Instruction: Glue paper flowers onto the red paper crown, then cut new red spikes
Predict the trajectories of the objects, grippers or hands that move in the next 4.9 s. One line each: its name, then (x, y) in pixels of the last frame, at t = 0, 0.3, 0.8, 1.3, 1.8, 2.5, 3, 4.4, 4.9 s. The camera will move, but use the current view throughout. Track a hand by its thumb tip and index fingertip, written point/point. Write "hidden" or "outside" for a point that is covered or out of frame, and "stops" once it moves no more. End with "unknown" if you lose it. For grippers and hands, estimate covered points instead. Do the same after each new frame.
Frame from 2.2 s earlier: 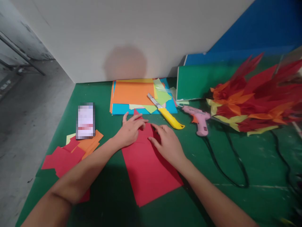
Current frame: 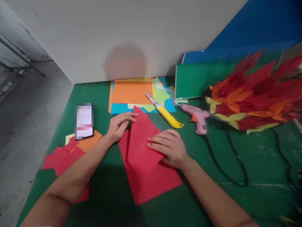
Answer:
folded red paper sheet: (142, 145) (139, 139) (140, 138) (140, 138) (142, 138) (143, 138) (143, 138) (142, 141) (141, 141)
left hand: (129, 120)/(135, 122) (134, 127)/(141, 124) (140, 130)/(144, 129) (140, 127)/(142, 131) (140, 136)/(145, 134) (143, 141)/(146, 132) (143, 139)/(147, 132) stops
right hand: (158, 146)/(147, 146) (151, 149)/(144, 147) (155, 143)/(149, 145) (151, 138)/(154, 139) (147, 132)/(156, 136) (147, 131)/(155, 135) (149, 132)/(153, 129) (154, 137)/(161, 140) (153, 139)/(158, 145)

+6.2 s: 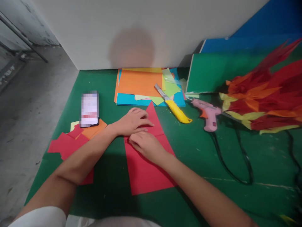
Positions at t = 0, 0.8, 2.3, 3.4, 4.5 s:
yellow utility knife: (174, 107) (174, 107) (173, 121) (181, 127) (176, 130)
left hand: (149, 129)/(153, 126) (149, 130)/(153, 125) (148, 138)/(155, 125) (139, 120)/(151, 123) (139, 121)/(152, 123)
right hand: (130, 140)/(130, 144) (163, 132)/(165, 138) (179, 125)/(170, 115) (175, 129)/(165, 126) (173, 131)/(162, 129)

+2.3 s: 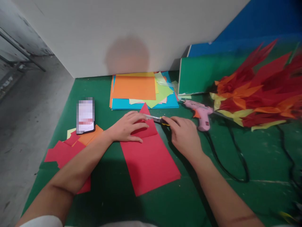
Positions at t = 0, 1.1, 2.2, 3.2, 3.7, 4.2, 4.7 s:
yellow utility knife: (168, 123) (175, 128) (170, 131) (168, 134) (165, 135) (166, 134) (161, 137)
left hand: (143, 142)/(149, 128) (134, 124)/(146, 126) (134, 125)/(147, 127) (134, 125)/(148, 126) (134, 125)/(150, 124) (132, 125)/(149, 122) (135, 125)/(148, 122)
right hand: (173, 127)/(164, 118) (169, 131)/(160, 128) (167, 133)/(157, 132) (166, 136)/(156, 135) (165, 136)/(155, 135) (164, 136)/(155, 134) (158, 139)/(150, 138)

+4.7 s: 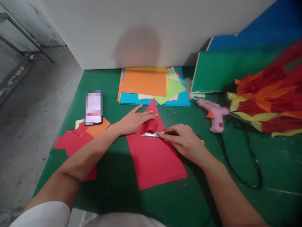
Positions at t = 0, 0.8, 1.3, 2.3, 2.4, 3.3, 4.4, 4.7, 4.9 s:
yellow utility knife: (170, 134) (165, 133) (164, 134) (163, 134) (163, 134) (161, 135) (157, 141) (184, 119) (180, 120)
left hand: (142, 120)/(157, 118) (144, 120)/(157, 119) (147, 122)/(152, 123) (126, 132)/(145, 132) (126, 131)/(145, 130) (130, 123)/(142, 130) (132, 124)/(143, 129) (140, 137)/(144, 122) (143, 137)/(145, 114)
right hand: (166, 136)/(157, 134) (162, 136)/(153, 134) (161, 136)/(152, 135) (161, 136)/(151, 134) (161, 136)/(151, 133) (158, 137)/(150, 135) (159, 142)/(149, 140) (182, 123)/(177, 111) (177, 123)/(174, 112)

